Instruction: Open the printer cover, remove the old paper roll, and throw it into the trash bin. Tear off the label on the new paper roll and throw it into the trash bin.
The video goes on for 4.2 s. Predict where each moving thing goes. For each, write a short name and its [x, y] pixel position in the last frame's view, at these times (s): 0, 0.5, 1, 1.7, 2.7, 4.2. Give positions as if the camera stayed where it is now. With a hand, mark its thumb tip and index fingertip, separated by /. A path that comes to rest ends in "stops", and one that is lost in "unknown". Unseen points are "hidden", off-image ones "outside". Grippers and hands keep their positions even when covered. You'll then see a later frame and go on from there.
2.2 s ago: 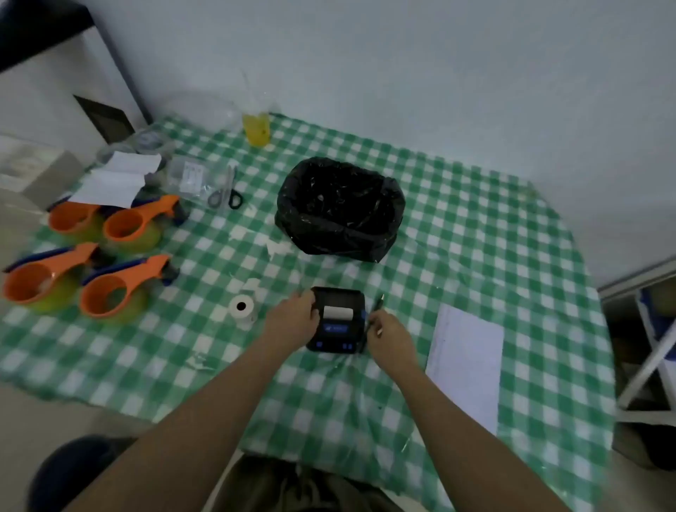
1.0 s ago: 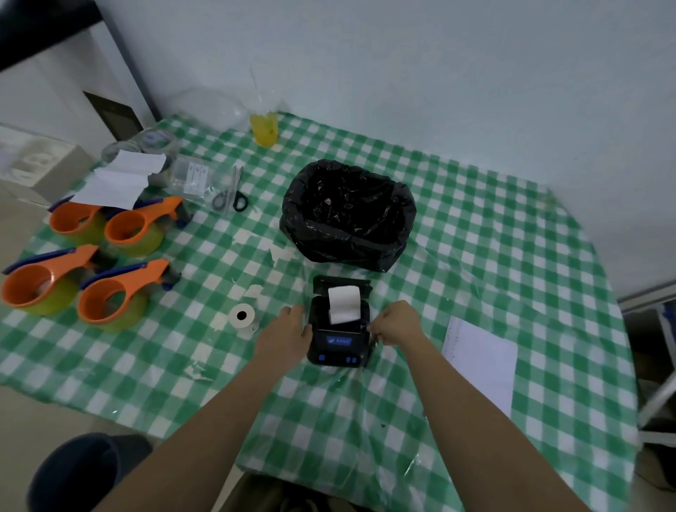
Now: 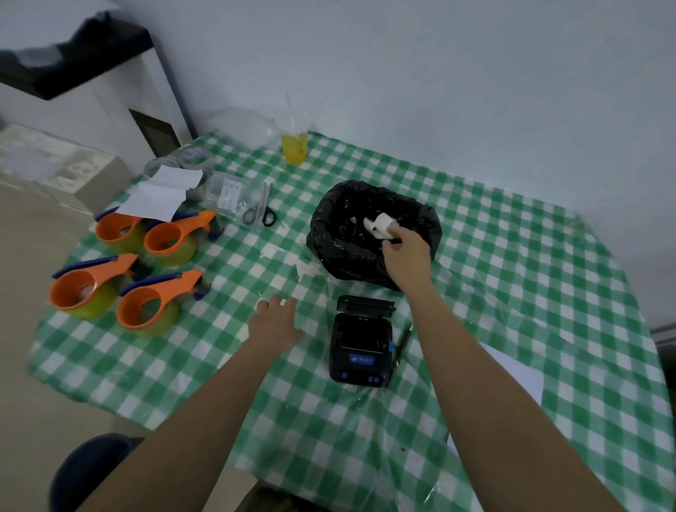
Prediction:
small used paper roll: [381, 226] [382, 239] stops
full white paper roll: [269, 307] [287, 315] [370, 286] [395, 274] [395, 286] [393, 285]
red-bordered white label: hidden hidden [372, 285] [395, 273] stops
left hand: [300, 331]/[292, 300] [296, 324]/[292, 304] [371, 298]/[372, 276] [383, 270]/[389, 260] [389, 272]/[382, 275] [388, 265]/[389, 270]
right hand: [387, 241]/[389, 228] [369, 297]/[359, 293] [384, 294]/[384, 272] [401, 286]/[409, 265] [410, 267]/[402, 273] [406, 281]/[403, 270]

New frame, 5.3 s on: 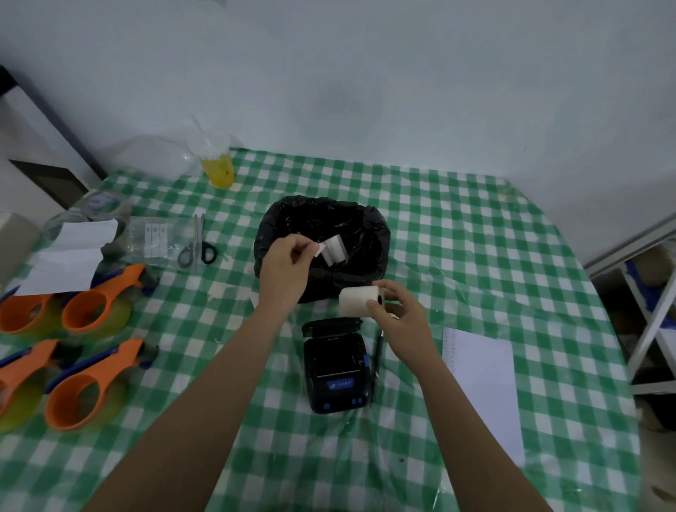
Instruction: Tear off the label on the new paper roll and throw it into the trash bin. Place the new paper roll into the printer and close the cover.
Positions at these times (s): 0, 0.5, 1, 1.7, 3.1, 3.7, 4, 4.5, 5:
full white paper roll: [360, 301] [371, 250] [371, 250] [373, 258] [340, 354] [339, 354] [338, 354] [338, 366] [343, 369]
left hand: [315, 243]/[315, 249] [325, 229]/[328, 231] [321, 231]/[330, 227] [351, 240]/[359, 239] [304, 345]/[306, 338] [304, 337]/[309, 333] [305, 337]/[308, 306] [306, 357]/[318, 337] [304, 374]/[317, 356]
right hand: [370, 301]/[371, 284] [378, 250]/[382, 234] [378, 251]/[382, 235] [382, 266]/[387, 251] [355, 363]/[353, 357] [346, 367]/[346, 369] [350, 375]/[345, 372] [349, 375]/[349, 377] [365, 345]/[367, 350]

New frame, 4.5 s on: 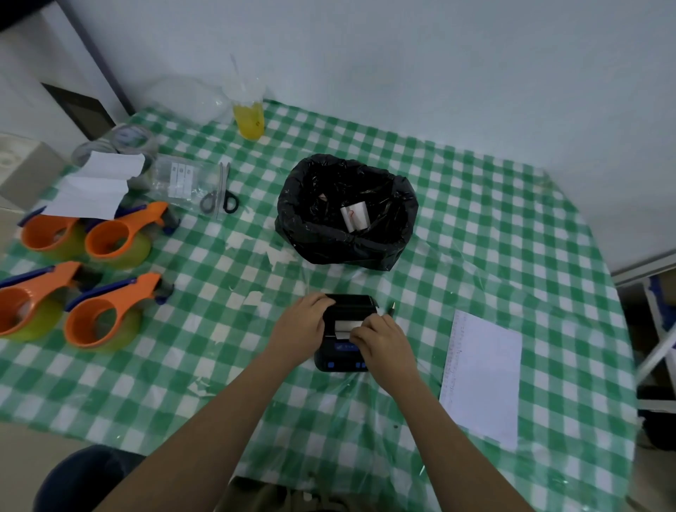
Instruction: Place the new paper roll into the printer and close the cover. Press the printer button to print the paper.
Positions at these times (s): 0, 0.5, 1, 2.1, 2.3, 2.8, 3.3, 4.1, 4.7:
left hand: [318, 314]/[331, 298] [314, 331]/[329, 316] [331, 323]/[311, 302] [332, 365]/[324, 327] [332, 366]/[323, 331] stops
right hand: [357, 339]/[357, 341] [378, 312]/[378, 318] [366, 320]/[383, 324] [383, 366]/[379, 357] stops

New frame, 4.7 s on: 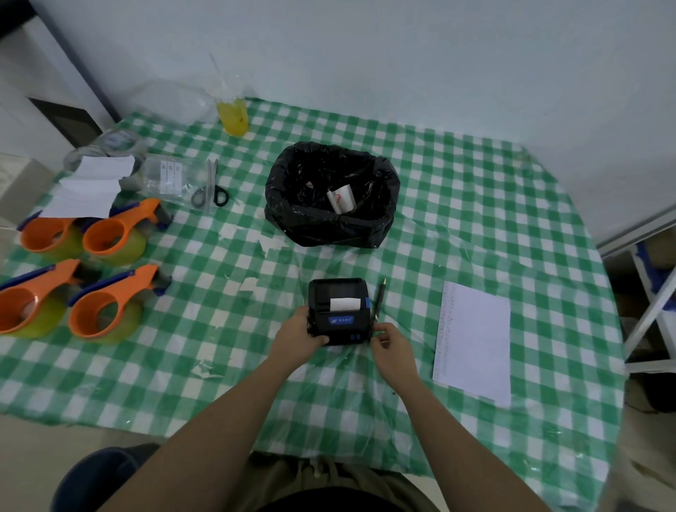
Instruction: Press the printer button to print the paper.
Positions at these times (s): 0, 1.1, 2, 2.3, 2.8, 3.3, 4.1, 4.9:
left hand: [326, 340]/[315, 312] [322, 337]/[314, 304] [310, 327]/[299, 309] [309, 326]/[301, 309] [304, 323]/[299, 306] [302, 317]/[300, 303] [292, 316]/[291, 312] [285, 319]/[284, 310]
right hand: [376, 337]/[370, 328] [375, 340]/[371, 329] [358, 338]/[370, 326] [359, 338]/[368, 327] [374, 331]/[374, 322] [377, 325]/[374, 318] [387, 326]/[384, 318] [390, 330]/[387, 320]

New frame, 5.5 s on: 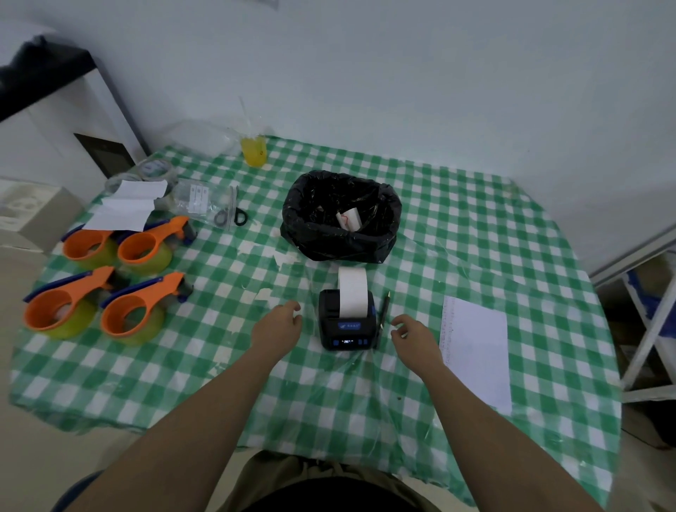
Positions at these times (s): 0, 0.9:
left hand: [297, 313]/[295, 305] [302, 297]/[299, 291]
right hand: [395, 329]/[392, 322] [397, 313]/[397, 307]

